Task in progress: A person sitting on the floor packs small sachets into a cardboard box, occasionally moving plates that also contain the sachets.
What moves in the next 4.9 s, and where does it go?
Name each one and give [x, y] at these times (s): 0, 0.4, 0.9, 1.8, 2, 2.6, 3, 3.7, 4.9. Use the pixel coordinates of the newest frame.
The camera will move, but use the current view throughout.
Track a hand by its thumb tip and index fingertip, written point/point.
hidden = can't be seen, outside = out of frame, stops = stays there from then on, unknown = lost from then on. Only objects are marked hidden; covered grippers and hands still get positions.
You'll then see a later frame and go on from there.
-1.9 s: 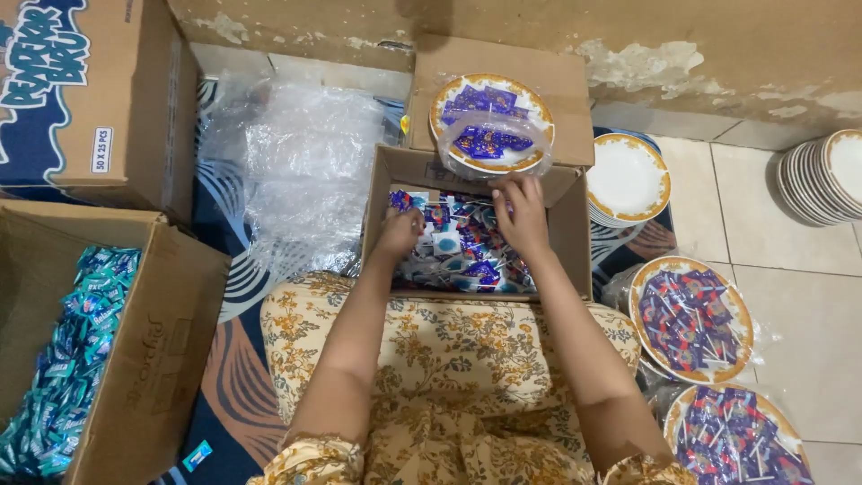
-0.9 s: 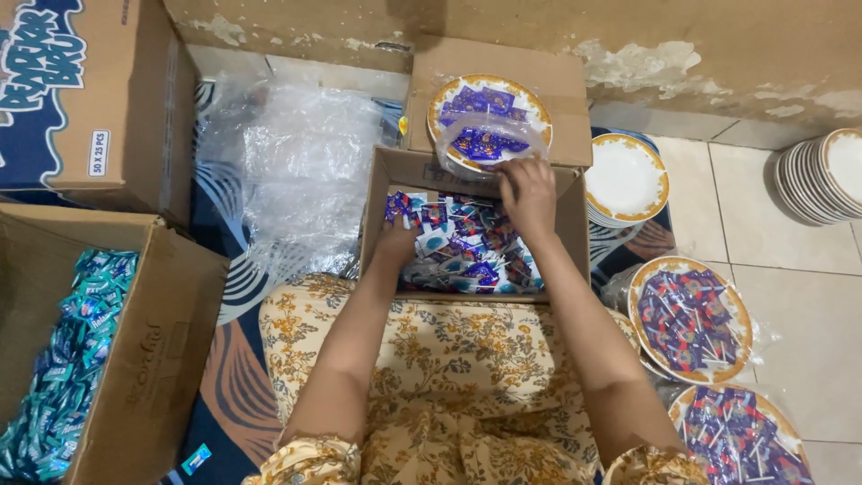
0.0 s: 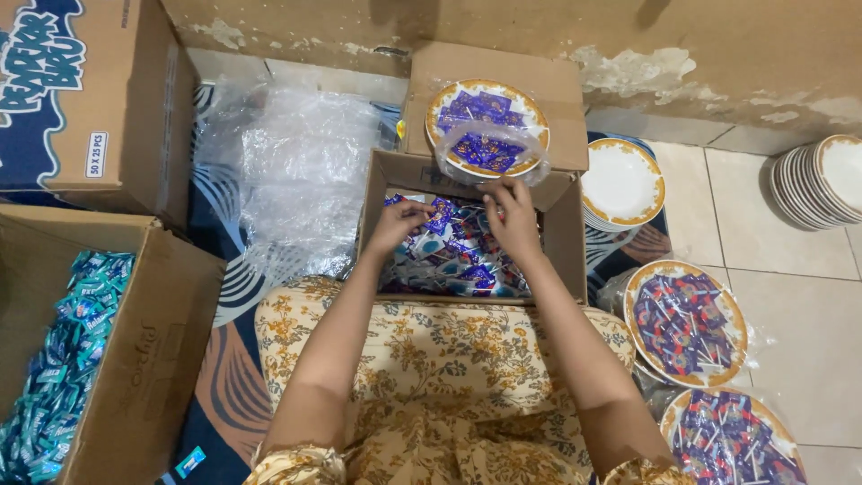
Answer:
purple wrapped lollipop: [434, 212] [468, 197] hidden hidden hidden hidden hidden hidden hidden
white and blue wrapped lollipop: hidden hidden hidden [513, 236] [510, 208] hidden hidden hidden hidden
left hand: [428, 219]/[430, 208] [421, 207]/[424, 196] [408, 219]/[408, 208] [419, 243]/[420, 245] [420, 225]/[425, 220] [413, 254]/[416, 237] [413, 284]/[425, 260] [424, 228]/[431, 208] [410, 239]/[409, 208]
right hand: [487, 198]/[479, 188] [482, 201]/[477, 189] [512, 212]/[514, 208] [497, 248]/[499, 246] [506, 221]/[506, 225] [507, 285]/[509, 251] [486, 278]/[486, 270] [493, 229]/[494, 227] [481, 234]/[472, 224]

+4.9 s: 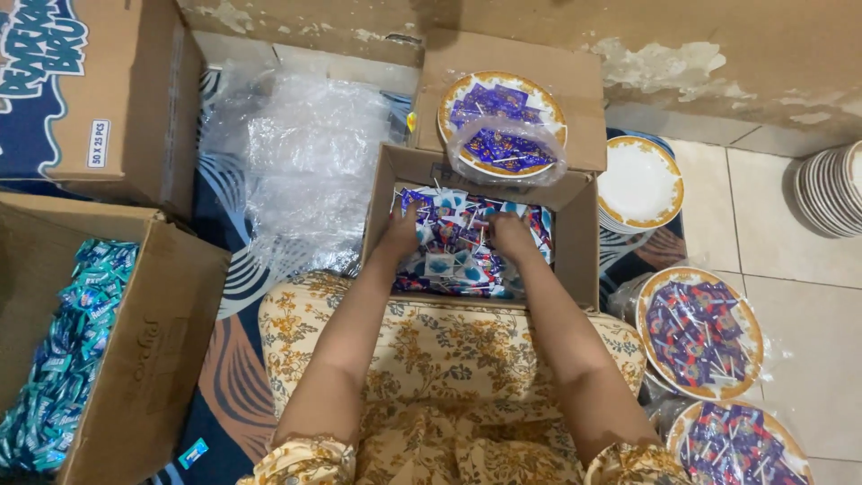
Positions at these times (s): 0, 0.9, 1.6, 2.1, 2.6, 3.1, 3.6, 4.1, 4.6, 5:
purple wrapped lollipop: hidden hidden [463, 216] [517, 154] hidden hidden hidden hidden hidden hidden
purple wrapped lollipop: hidden hidden hidden hidden hidden [447, 216] [524, 148] hidden hidden hidden
left hand: [419, 234]/[419, 202] [414, 231]/[419, 223] [450, 213]/[450, 205] [419, 239]/[418, 234] [421, 246]/[421, 233] [439, 217]/[438, 213] [410, 240]/[410, 228] [426, 238]/[431, 226] [431, 231]/[427, 225] [446, 233]/[439, 224]
right hand: [492, 232]/[483, 221] [488, 165]/[482, 145] [479, 222]/[483, 203] [519, 162]/[518, 152] [501, 198]/[501, 185] [455, 229]/[456, 219] [508, 160]/[520, 142] [493, 220]/[494, 211] [495, 225]/[494, 218] [460, 238]/[455, 213]

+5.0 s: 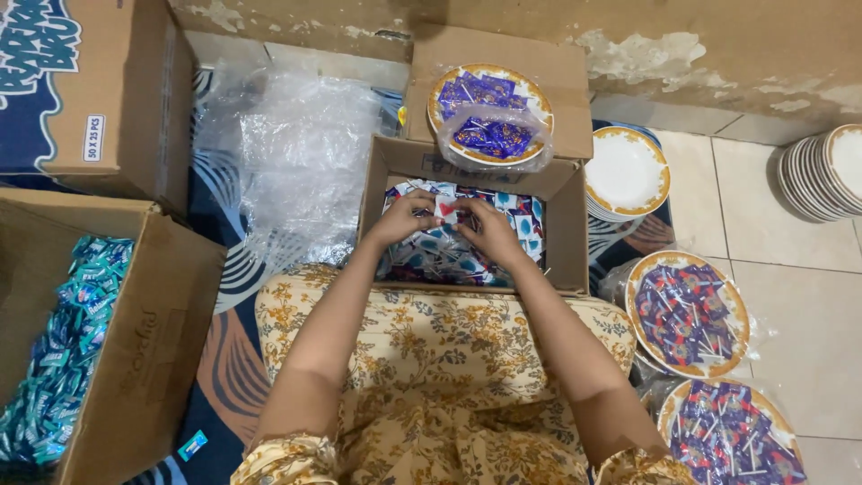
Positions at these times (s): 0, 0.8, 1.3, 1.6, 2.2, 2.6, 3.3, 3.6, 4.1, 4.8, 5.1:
purple and red wrapped lollipop: [446, 210] [500, 134] hidden hidden hidden hidden hidden hidden hidden hidden hidden
left hand: [442, 224]/[435, 216] [405, 213]/[406, 204] [413, 236]/[430, 234] [415, 248]/[440, 234] [416, 209]/[422, 204] [429, 218]/[420, 215] [461, 250]/[448, 238] [455, 226]/[455, 212] [423, 211]/[425, 185] [448, 238]/[457, 236] [430, 232]/[437, 223]
right hand: [456, 229]/[451, 204] [498, 157]/[493, 136] [499, 208]/[496, 201] [494, 217]/[490, 212] [494, 216]/[493, 212] [495, 216]/[492, 212] [495, 216]/[494, 213] [499, 215]/[496, 209] [484, 243]/[479, 212] [520, 156]/[524, 141] [508, 165]/[508, 142]

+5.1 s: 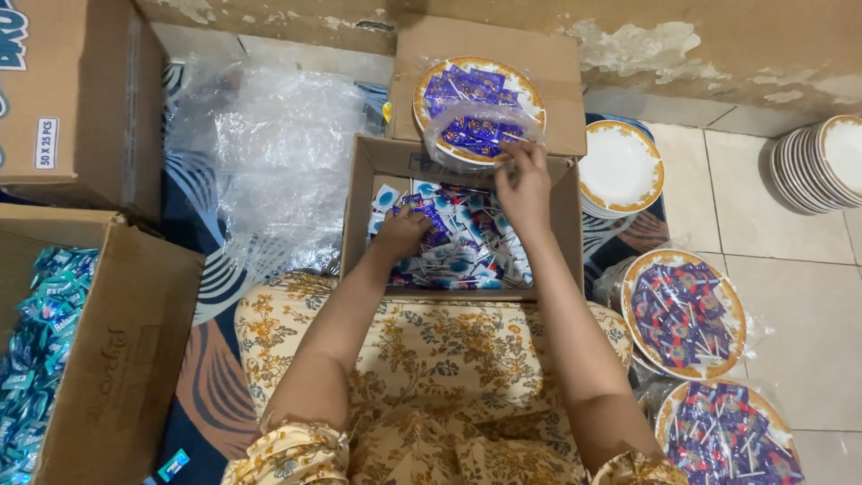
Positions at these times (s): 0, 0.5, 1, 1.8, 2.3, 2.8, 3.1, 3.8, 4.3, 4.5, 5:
purple and red wrapped lollipop: hidden hidden hidden [403, 189] [404, 189] [395, 160] [481, 134] hidden hidden hidden hidden
left hand: [420, 236]/[428, 226] [416, 228]/[417, 206] [412, 230]/[407, 208] [395, 201]/[396, 190] [397, 193]/[399, 189] [387, 170]/[390, 161] [487, 159]/[487, 142] [429, 185]/[438, 185] [391, 141]/[403, 119] [431, 143]/[442, 124] [455, 162]/[445, 156]
right hand: [500, 169]/[499, 145] [478, 164]/[478, 147] [437, 230]/[419, 217] [442, 232]/[439, 224] [491, 147]/[486, 137] [483, 157]/[481, 139] [542, 194]/[541, 191] [529, 197]/[529, 194] [558, 153]/[563, 131] [552, 139]/[543, 127] [518, 167]/[531, 156]

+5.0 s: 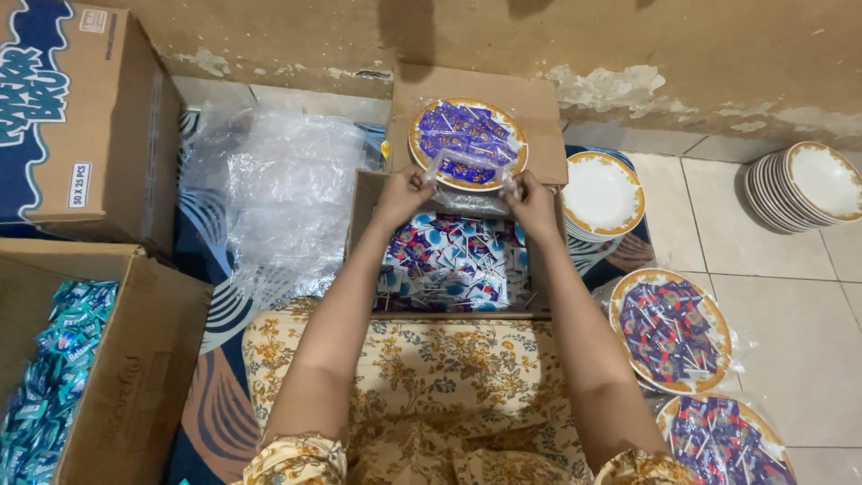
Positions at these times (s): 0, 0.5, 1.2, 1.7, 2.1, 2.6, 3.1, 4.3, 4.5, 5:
gold-rimmed plate of purple lollipops: [469, 143] [469, 143] [469, 143] [469, 143] [469, 143] [469, 143] [469, 143] [477, 181] [503, 207] [616, 268]
clear plastic bag: [469, 162] [470, 164] [470, 173] [464, 181] [465, 185] [460, 190] [457, 199] [479, 193] [504, 212] [622, 268]
left hand: [440, 193]/[431, 187] [413, 204]/[413, 189] [418, 212]/[413, 209] [404, 244]/[405, 221] [417, 255]/[416, 233] [398, 270]/[397, 261] [392, 285]/[396, 279] [446, 195]/[446, 199] [464, 221]/[465, 222] [524, 255]/[531, 254]
right hand: [498, 196]/[510, 186] [522, 207]/[529, 191] [514, 225]/[519, 219] [530, 229]/[524, 218] [507, 244]/[516, 227] [505, 274]/[510, 268] [493, 287]/[494, 277] [536, 243]/[525, 253] [564, 226]/[543, 226] [675, 303]/[663, 306]

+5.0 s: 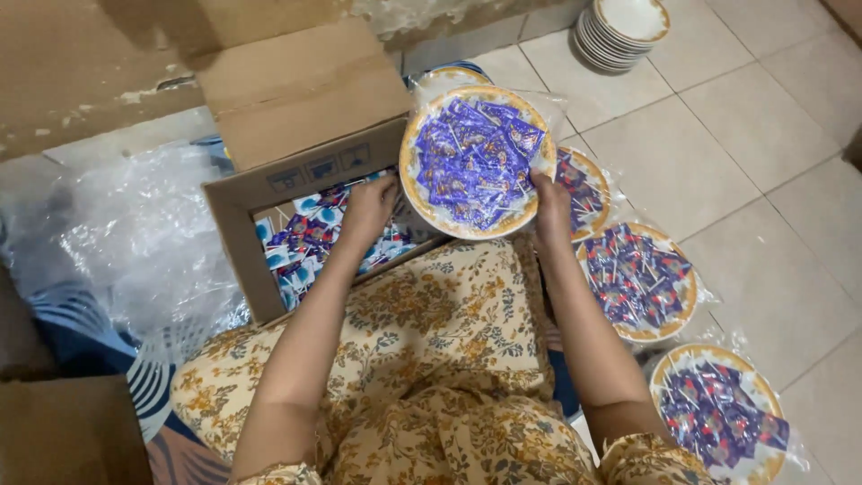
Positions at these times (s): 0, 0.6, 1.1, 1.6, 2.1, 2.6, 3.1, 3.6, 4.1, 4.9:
gold-rimmed plate of purple lollipops: [478, 162] [627, 245] [756, 385] [742, 413] [742, 413] [742, 413] hidden hidden hidden hidden
clear plastic bag: [480, 159] [625, 242] [755, 384] [742, 411] [742, 411] [742, 411] hidden hidden hidden hidden
empty white plate with gold rim: [451, 81] [451, 81] [451, 81] [451, 81] [451, 81] [451, 81] [462, 105] [465, 106] [390, 73] [289, 112]
left hand: [396, 190]/[403, 186] [567, 232]/[572, 214] [688, 349]/[694, 333] [670, 356]/[694, 343] [585, 225]/[595, 201] [468, 132]/[450, 118] [455, 103]/[430, 109] [457, 97]/[437, 111] [379, 108]/[358, 84] [203, 257]/[193, 248]
right hand: [528, 166]/[525, 174] [688, 274]/[681, 275] [796, 442]/[837, 451] [796, 482]/[825, 480] [743, 349]/[755, 338] [566, 134]/[565, 125] [494, 116]/[500, 118] [497, 111]/[517, 109] [432, 87]/[445, 73] [320, 202]/[323, 190]

